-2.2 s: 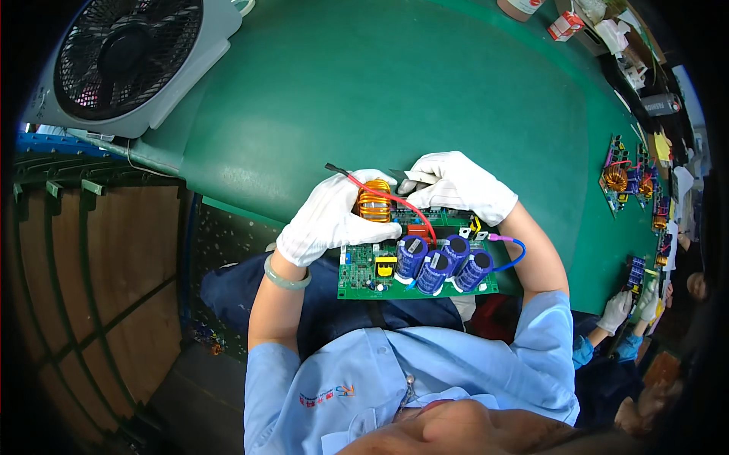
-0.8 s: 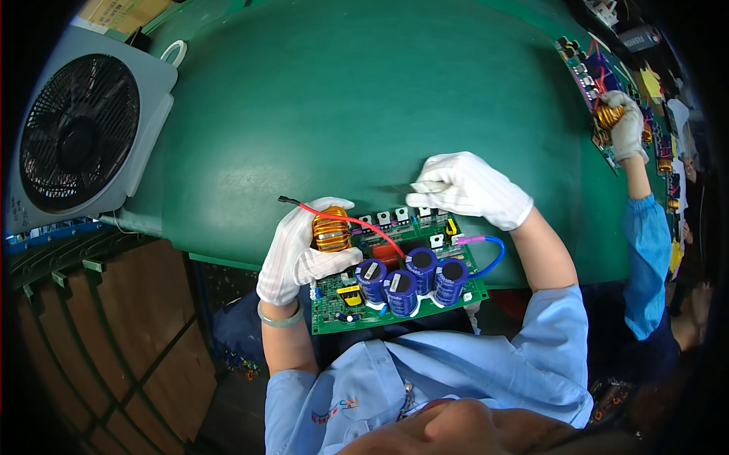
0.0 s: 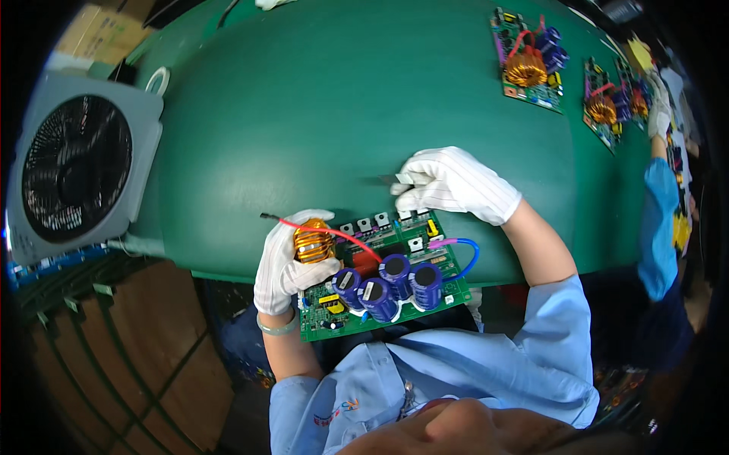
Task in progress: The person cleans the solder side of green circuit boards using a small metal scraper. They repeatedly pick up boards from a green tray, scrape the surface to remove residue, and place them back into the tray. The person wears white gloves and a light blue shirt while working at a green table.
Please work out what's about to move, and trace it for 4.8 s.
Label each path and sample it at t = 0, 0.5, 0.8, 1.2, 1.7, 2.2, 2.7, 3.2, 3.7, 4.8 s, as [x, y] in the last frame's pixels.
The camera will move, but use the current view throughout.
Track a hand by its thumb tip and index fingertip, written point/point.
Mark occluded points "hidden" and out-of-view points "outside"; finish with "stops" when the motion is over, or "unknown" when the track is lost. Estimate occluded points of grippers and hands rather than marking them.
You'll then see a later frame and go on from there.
green circuit board with copper coil and blue capacitors: [377, 271] [367, 270] [365, 271] [375, 275] [377, 270] [379, 272] [362, 220] stops
small metal scraper blade: [399, 179] [405, 196] [405, 192] [384, 225] [420, 228] [435, 166] [445, 135] [444, 132] [443, 132] [454, 124]
left hand: [334, 265]/[325, 219] [325, 255]/[320, 216] [330, 253]/[322, 215] [333, 263]/[325, 219] [349, 267]/[326, 220] [342, 268]/[326, 220] [338, 248]/[299, 210] [274, 231]/[278, 214] [269, 230]/[277, 213] [264, 224]/[285, 208]
right hand: [404, 209]/[414, 194] [410, 243]/[415, 219] [404, 237]/[405, 220] [394, 261]/[399, 227] [420, 255]/[397, 212] [420, 180]/[414, 167] [421, 157]/[415, 145] [423, 157]/[417, 145] [422, 157]/[416, 145] [433, 146]/[427, 133]

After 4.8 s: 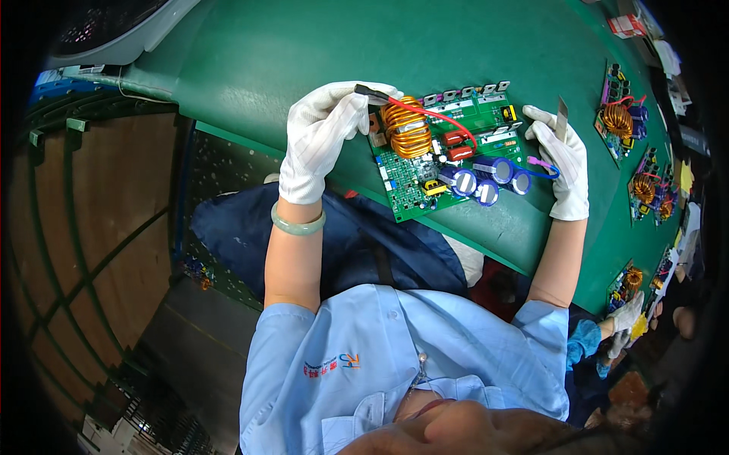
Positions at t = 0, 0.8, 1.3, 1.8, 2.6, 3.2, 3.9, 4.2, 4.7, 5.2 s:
small metal scraper blade: [562, 121] [561, 120] [561, 119] [561, 119] [561, 122] [562, 123] [555, 118] [550, 116] stops
left hand: [351, 93]/[377, 90] [351, 86]/[376, 81] [346, 84]/[370, 76] [269, 81]/[301, 67] [270, 81]/[298, 75] [245, 82]/[272, 127] [259, 93]/[284, 148] [367, 137]/[385, 125] [402, 151]/[438, 133] [407, 161]/[441, 130]
right hand: [538, 124]/[530, 111] [538, 123]/[530, 109] [537, 123]/[529, 110] [538, 123]/[529, 111] [537, 126]/[529, 111] [539, 126]/[530, 113] [533, 125]/[521, 111] [528, 123]/[517, 110] stops

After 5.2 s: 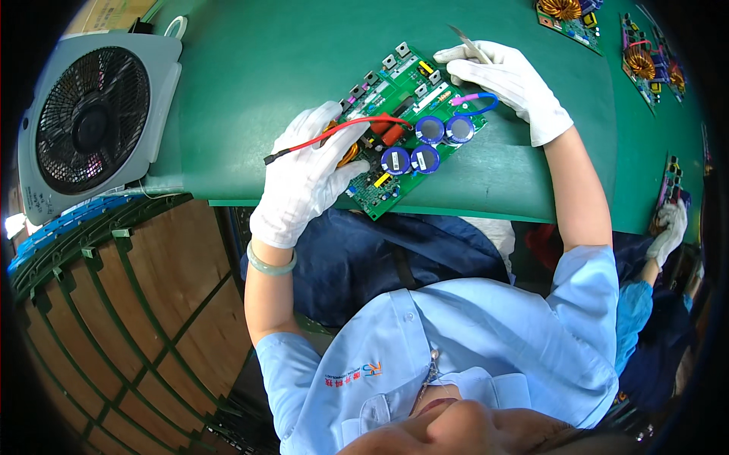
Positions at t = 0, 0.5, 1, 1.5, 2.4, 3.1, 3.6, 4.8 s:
green circuit board with copper coil and blue capacitors: [385, 130] [387, 133] [365, 114] [371, 114] [372, 111] [371, 109] [375, 106] [377, 107]
small metal scraper blade: [472, 47] [469, 49] [478, 37] [506, 61] [502, 59] [501, 53] [501, 47] [382, 157]
left hand: [357, 166]/[361, 127] [355, 159]/[351, 133] [320, 131]/[316, 112] unknown
right hand: [452, 69]/[442, 63] [452, 67]/[439, 61] [454, 51]/[441, 57] [476, 85]/[466, 82] [472, 81]/[459, 81] [474, 75]/[459, 74] [472, 64]/[464, 65] [410, 152]/[368, 124]

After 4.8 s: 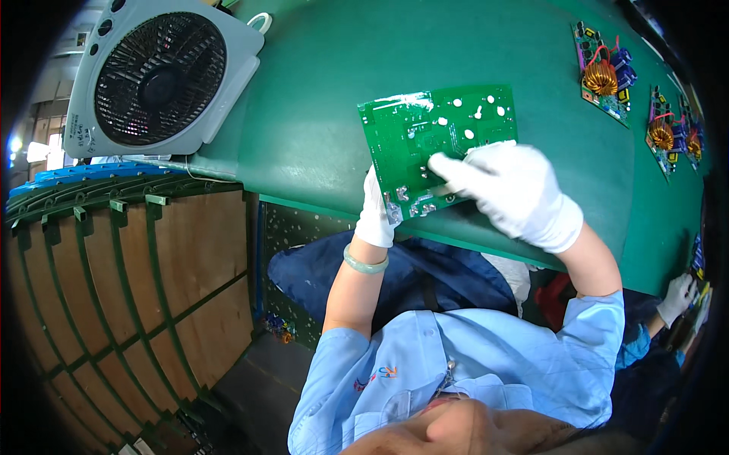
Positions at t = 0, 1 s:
small metal scraper blade: [449, 190] [458, 174]
right hand: [471, 191]/[444, 161] [460, 193]/[427, 165]

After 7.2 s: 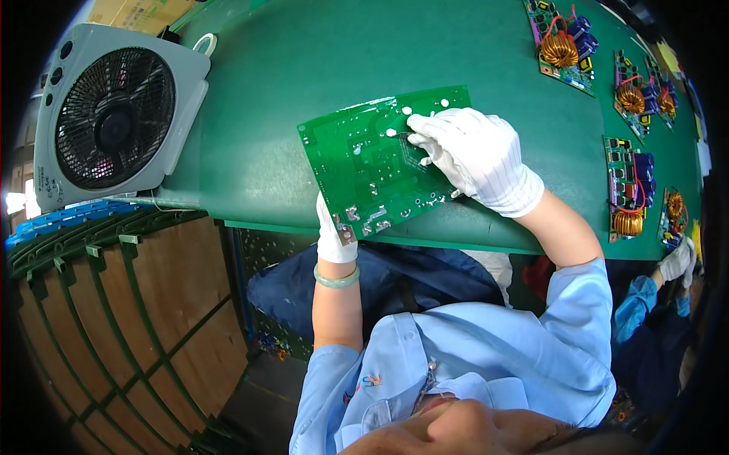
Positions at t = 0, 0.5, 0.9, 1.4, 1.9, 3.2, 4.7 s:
small metal scraper blade: [411, 138] [409, 133] [409, 132] [409, 134] [406, 134] [419, 152] [417, 149]

